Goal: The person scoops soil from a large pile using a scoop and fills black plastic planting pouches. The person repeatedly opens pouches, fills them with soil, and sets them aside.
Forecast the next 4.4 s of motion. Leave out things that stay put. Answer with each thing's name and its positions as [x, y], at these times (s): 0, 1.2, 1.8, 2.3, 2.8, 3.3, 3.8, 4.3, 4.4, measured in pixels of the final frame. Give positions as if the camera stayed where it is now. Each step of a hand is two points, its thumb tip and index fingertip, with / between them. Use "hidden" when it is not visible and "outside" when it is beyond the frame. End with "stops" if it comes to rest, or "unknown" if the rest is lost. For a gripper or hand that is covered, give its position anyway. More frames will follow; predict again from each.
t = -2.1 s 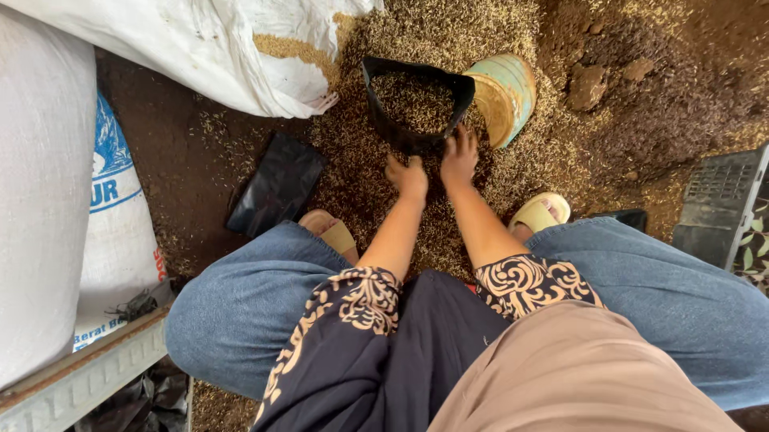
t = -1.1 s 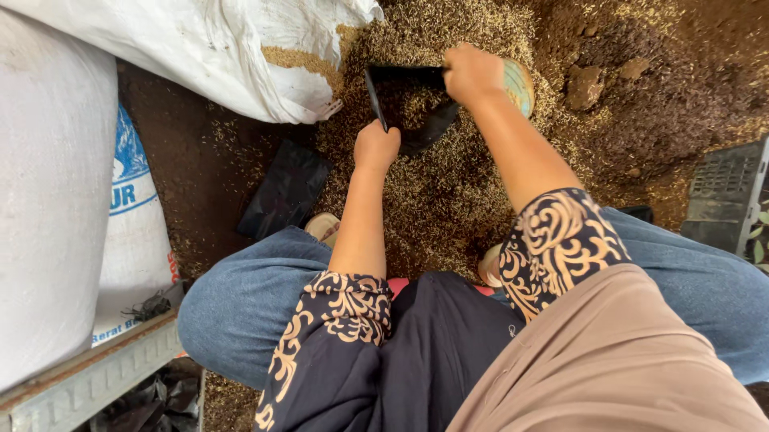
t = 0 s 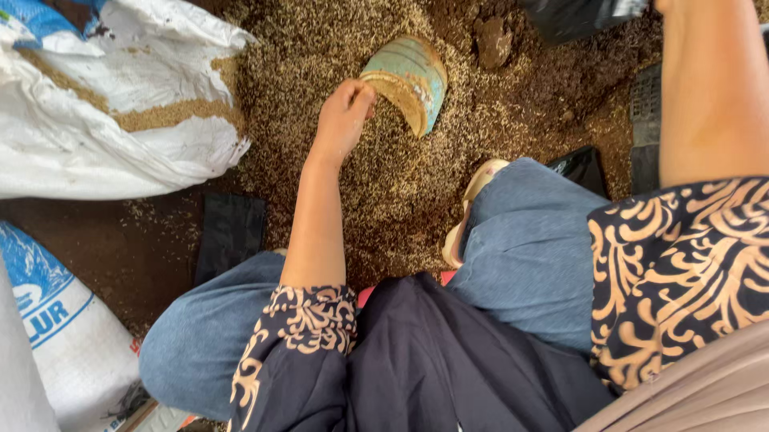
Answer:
black plastic planting pouch: [579, 17] hidden [660, 54] stops
stack of flat black pouches: [231, 238] [231, 238] [231, 238] [240, 224] [298, 216] [305, 206] [290, 228] [289, 220] [298, 209]
left hand: [370, 91]/[372, 99] [284, 235]/[288, 238] [256, 234]/[240, 224] [246, 244]/[243, 239] [309, 201]/[309, 204] [291, 193]/[298, 190] [274, 196]/[284, 190] stops
right hand: outside [280, 103]/[281, 90] [240, 190]/[245, 178] [270, 218]/[288, 202] [299, 198]/[300, 196] [311, 191]/[310, 183] [303, 212]/[298, 194] [300, 192]/[300, 197] [306, 178]/[307, 190]

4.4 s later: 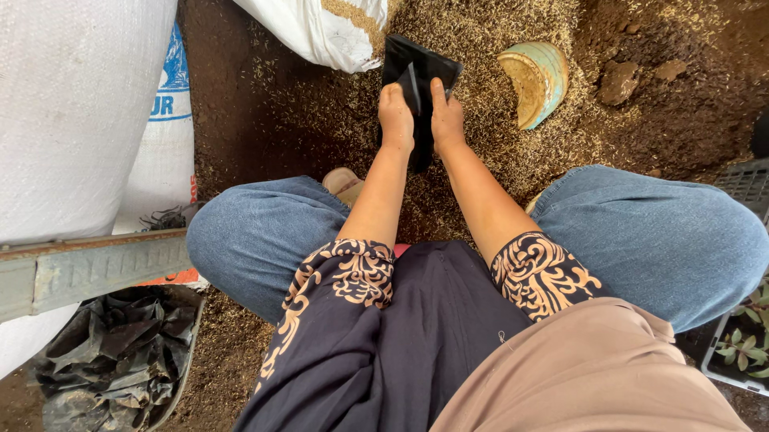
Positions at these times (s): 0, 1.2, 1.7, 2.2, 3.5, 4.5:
black plastic planting pouch: hidden [360, 66] [461, 65] [446, 86] [434, 68] [458, 84]
stack of flat black pouches: [418, 98] [318, 119] stops
left hand: [397, 84]/[407, 86] [317, 50]/[332, 39] [423, 77]/[425, 85] [440, 65]/[438, 74] [414, 45]/[415, 48] [436, 81]/[432, 75]
right hand: [436, 78]/[423, 95] [379, 70]/[374, 43] [488, 53]/[499, 54] [446, 75]/[446, 71] [467, 54]/[469, 56] [489, 59]/[504, 44]

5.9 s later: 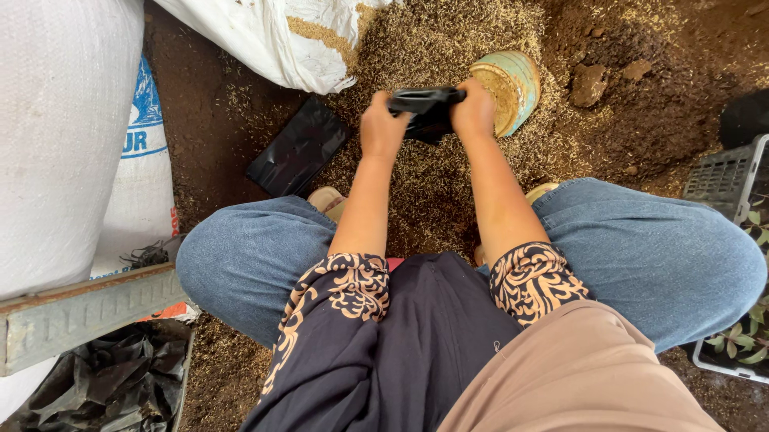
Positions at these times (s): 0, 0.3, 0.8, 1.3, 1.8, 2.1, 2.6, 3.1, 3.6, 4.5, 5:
black plastic planting pouch: [425, 112] [429, 115] [420, 102] [414, 95] [429, 116] [446, 125] [451, 108] [440, 104] [444, 87] [418, 114] [422, 92]
left hand: [403, 107]/[391, 104] [387, 118]/[381, 118] [373, 113]/[367, 114] [391, 99]/[374, 97] [386, 113]/[380, 103] [412, 135]/[412, 111] [428, 112]/[427, 115] [405, 94]/[405, 81] [405, 91]/[405, 79] [393, 93]/[387, 94] [395, 83]/[385, 70]
right hand: [458, 96]/[457, 93] [467, 106]/[470, 97] [461, 108]/[466, 92] [439, 106]/[450, 97] [461, 86]/[464, 76] [422, 130]/[421, 109] [464, 91]/[453, 90] [448, 80]/[439, 84] [462, 71]/[448, 69] [400, 142]/[392, 127] [446, 73]/[425, 81]

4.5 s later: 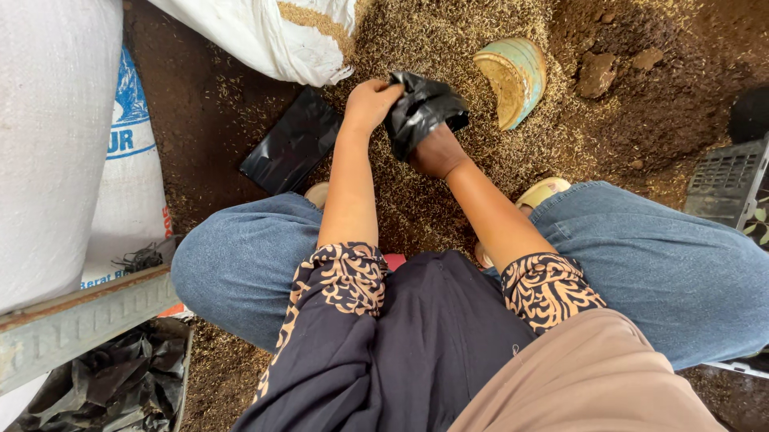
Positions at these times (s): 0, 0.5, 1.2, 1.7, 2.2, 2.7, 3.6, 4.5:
black plastic planting pouch: [424, 112] [429, 88] [444, 85] [410, 51] [424, 93] [424, 93] [424, 93] [442, 70]
green and yellow plastic scoop: [512, 80] [512, 80] [512, 80] [513, 62] [519, 39] [571, 45] [535, 89] [560, 26]
left hand: [397, 89]/[391, 88] [400, 79]/[389, 64] [440, 114]/[423, 73] [372, 66]/[366, 62] [405, 126]/[370, 118] [428, 135]/[382, 119] [504, 104]/[473, 92] [422, 40]/[412, 39]
right hand: [405, 143]/[396, 127] [455, 68]/[432, 76] [467, 60]/[429, 72] [491, 74]/[497, 50] [509, 75]/[527, 20] [566, 44]/outside [537, 93]/[555, 72] [553, 22]/[555, 34]

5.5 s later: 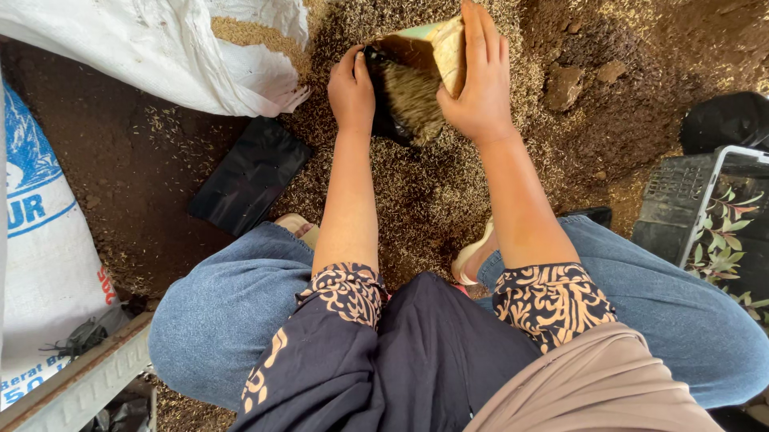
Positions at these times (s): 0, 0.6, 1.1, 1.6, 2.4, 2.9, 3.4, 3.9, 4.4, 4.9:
black plastic planting pouch: [396, 96] [398, 112] [398, 112] [398, 112] [395, 89] [389, 105] [387, 104] [395, 110] [398, 87] [350, 77]
green and yellow plastic scoop: [430, 54] [517, 94] [493, 83] [487, 86] [501, 58] [433, 69] [505, 24] [500, 42] stops
left hand: [358, 57]/[359, 49] [321, 86]/[317, 85] [342, 69]/[341, 73] [356, 63]/[359, 59] [379, 106]/[376, 100] [369, 104]/[362, 93] [366, 99]/[351, 91] [353, 97]/[351, 83] [350, 76]/[353, 66] [302, 60]/[309, 49]
right hand: [448, 78]/[472, 10] [524, 89]/[571, 72] [497, 81]/[527, 59] [484, 82]/[495, 84] [499, 55]/[506, 58] [444, 81]/[479, 19] [481, 42]/outside [449, 95]/[446, 86] [474, 81]/[462, 79] [426, 89]/[436, 79]

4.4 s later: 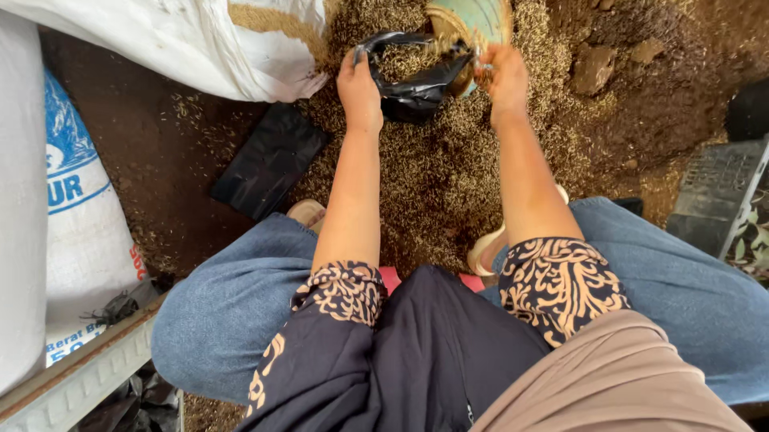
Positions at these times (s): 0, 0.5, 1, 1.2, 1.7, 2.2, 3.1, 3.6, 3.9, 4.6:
black plastic planting pouch: [412, 76] [361, 65] [395, 56] [412, 52] [437, 90] [446, 89] [453, 82] [453, 71] [451, 77] [451, 77]
left hand: [363, 64]/[367, 54] [313, 48]/[319, 36] [353, 38]/[360, 25] [380, 34]/[388, 24] [396, 91]/[396, 82] [400, 76]/[396, 83] [415, 40]/[413, 44] [406, 97]/[395, 91] [413, 83]/[399, 84] [454, 102]/[449, 100]
right hand: [491, 69]/[479, 67] [442, 77]/[453, 67] [380, 145]/[404, 129] [470, 74]/[449, 79] [484, 84]/[485, 81] [494, 74]/[501, 64] [509, 78]/[512, 77] [502, 86]/[510, 82] [456, 82]/[440, 82] [469, 107]/[460, 82]

